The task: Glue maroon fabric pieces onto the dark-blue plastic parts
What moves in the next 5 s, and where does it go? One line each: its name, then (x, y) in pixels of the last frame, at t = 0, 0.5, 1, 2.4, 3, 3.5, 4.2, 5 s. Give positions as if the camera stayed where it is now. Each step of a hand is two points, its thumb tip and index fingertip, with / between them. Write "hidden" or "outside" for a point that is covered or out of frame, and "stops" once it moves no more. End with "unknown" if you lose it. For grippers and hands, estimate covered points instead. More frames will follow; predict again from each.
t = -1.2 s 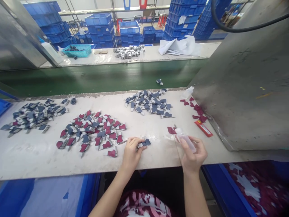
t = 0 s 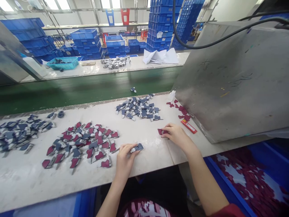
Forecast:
translucent glue bottle: (169, 126) (160, 114) stops
dark-blue and white plastic part: (138, 148) (137, 147) (139, 146) (139, 146) (143, 145) (145, 148) (146, 150) (147, 157)
dark-blue and white plastic part: (133, 90) (133, 90) (124, 89) (130, 122) stops
maroon fabric piece: (161, 131) (160, 131) (145, 147) (146, 152) stops
maroon fabric piece: (166, 132) (166, 132) (166, 132) (165, 131) (166, 134) (150, 148) (148, 151) (150, 159)
left hand: (137, 150)/(138, 145) (136, 149)/(137, 145) (118, 93)/(123, 89) (136, 140)/(134, 136) (140, 148)/(140, 145) (146, 152)/(143, 148) (148, 155)/(143, 152) (149, 161)/(146, 156)
right hand: (162, 133)/(160, 132) (163, 130)/(158, 130) (156, 151)/(144, 153) (165, 132)/(164, 132) (167, 137)/(164, 136) (151, 149)/(151, 144) (151, 154)/(147, 150) (152, 156)/(146, 151)

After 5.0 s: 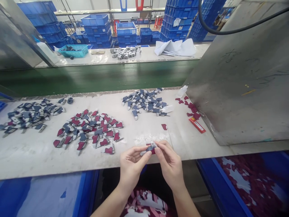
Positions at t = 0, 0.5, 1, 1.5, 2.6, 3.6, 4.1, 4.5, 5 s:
translucent glue bottle: (167, 109) (167, 109) (167, 109) (167, 109) (167, 109) (165, 108) (168, 103) (185, 103) (171, 135)
dark-blue and white plastic part: hidden hidden hidden (167, 77) (167, 77) (167, 77) (158, 76) (150, 100) (143, 137)
maroon fabric piece: (153, 151) (152, 153) (154, 152) (146, 148) (148, 151) hidden hidden hidden hidden
left hand: (152, 153)/(150, 148) (155, 156)/(151, 148) (151, 155)/(150, 149) (144, 151)/(147, 143) (147, 154)/(147, 144) (123, 87)/(126, 88) (158, 80)/(155, 77) (146, 96)/(146, 100) (141, 139)/(144, 136)
right hand: (156, 148)/(150, 142) (156, 149)/(151, 143) (153, 150)/(150, 141) (149, 144)/(145, 140) (153, 151)/(149, 143) (168, 110)/(164, 104) (170, 106)/(169, 99) (189, 100)/(185, 101) (170, 129)/(168, 133)

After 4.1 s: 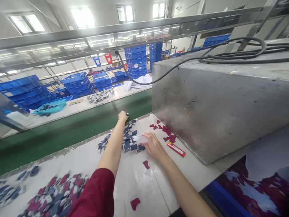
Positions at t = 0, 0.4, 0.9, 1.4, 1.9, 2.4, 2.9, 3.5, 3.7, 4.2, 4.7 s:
translucent glue bottle: (141, 139) (153, 137) (147, 185) (141, 189) (142, 189) (145, 191) (140, 192) (140, 194) (142, 194) (155, 178) (148, 187)
dark-blue and white plastic part: (127, 115) (114, 152) (120, 200) (121, 197) stops
left hand: (130, 116)/(128, 113) (116, 141)/(119, 144) (123, 198)/(126, 192) (125, 199)/(125, 191) stops
right hand: (143, 142)/(140, 135) (154, 134)/(154, 133) (146, 174)/(149, 178) (139, 183)/(143, 186) (139, 183)/(143, 186) (143, 185)/(146, 188) (136, 188)/(140, 188) (136, 188)/(141, 197) (139, 187)/(143, 192) (153, 177)/(157, 174) (143, 187)/(147, 185)

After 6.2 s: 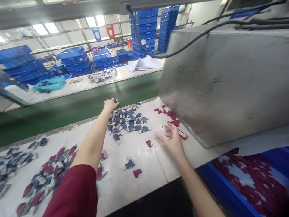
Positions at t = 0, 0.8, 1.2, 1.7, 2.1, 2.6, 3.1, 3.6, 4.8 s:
dark-blue and white plastic part: (129, 165) (129, 165) (130, 165) (132, 173) (134, 177) (134, 181) (133, 188) (131, 192) (129, 189)
dark-blue and white plastic part: (116, 101) (121, 142) (117, 155) stops
maroon fabric piece: (149, 143) (148, 152) (148, 157) (132, 175) (135, 178) (135, 184) (137, 192) (134, 196) (131, 186)
left hand: (120, 103)/(118, 101) (116, 142)/(122, 138) (129, 168)/(131, 163) (135, 178)/(134, 171) (133, 183)/(135, 175) (134, 186)/(135, 180) (135, 195)/(132, 179) (132, 199)/(129, 184) (128, 195)/(129, 183)
right hand: (157, 135)/(167, 125) (153, 149)/(145, 150) (149, 156)/(144, 159) (132, 176)/(137, 172) (134, 181)/(141, 180) (138, 183)/(138, 176) (138, 189)/(134, 182) (137, 190)/(131, 182) (132, 191)/(132, 171)

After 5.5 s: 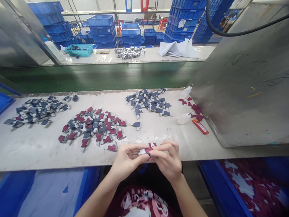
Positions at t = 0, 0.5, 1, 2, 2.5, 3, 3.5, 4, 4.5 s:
translucent glue bottle: (184, 119) (184, 119) (184, 119) (189, 123) (172, 140) (164, 140) (164, 139) (167, 142) (161, 140)
dark-blue and white plastic part: (136, 125) (136, 125) (136, 125) (138, 124) (145, 133) stops
left hand: (152, 156)/(151, 149) (152, 152)/(150, 146) (151, 150)/(149, 145) (133, 126)/(137, 124) (142, 135)/(143, 133) stops
right hand: (153, 151)/(148, 155) (152, 150)/(151, 150) (150, 148)/(146, 150) (175, 128)/(189, 117) (169, 138)/(169, 135) (157, 137)/(159, 135) (158, 136)/(159, 135) (160, 138)/(161, 137) (155, 138)/(156, 137)

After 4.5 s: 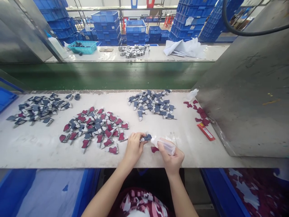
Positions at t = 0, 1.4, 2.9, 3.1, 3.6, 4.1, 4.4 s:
translucent glue bottle: (164, 145) (171, 144) (183, 130) stops
dark-blue and white plastic part: (146, 138) (147, 138) (147, 137) (147, 139) (153, 142) (154, 144) (156, 145)
maroon fabric piece: (154, 149) (154, 149) (155, 147) (155, 147) (159, 144) (156, 145) (157, 146)
left hand: (144, 140)/(146, 138) (144, 141)/(146, 137) (143, 139)/(146, 135) (145, 141)/(146, 135) (152, 145)/(150, 139) (156, 150)/(152, 141) (157, 150)/(154, 143)
right hand: (158, 142)/(159, 142) (166, 140)/(166, 141) (153, 148)/(151, 148) (154, 147)/(154, 151) (159, 144)/(159, 144) (158, 147)/(158, 145) (159, 150)/(159, 148)

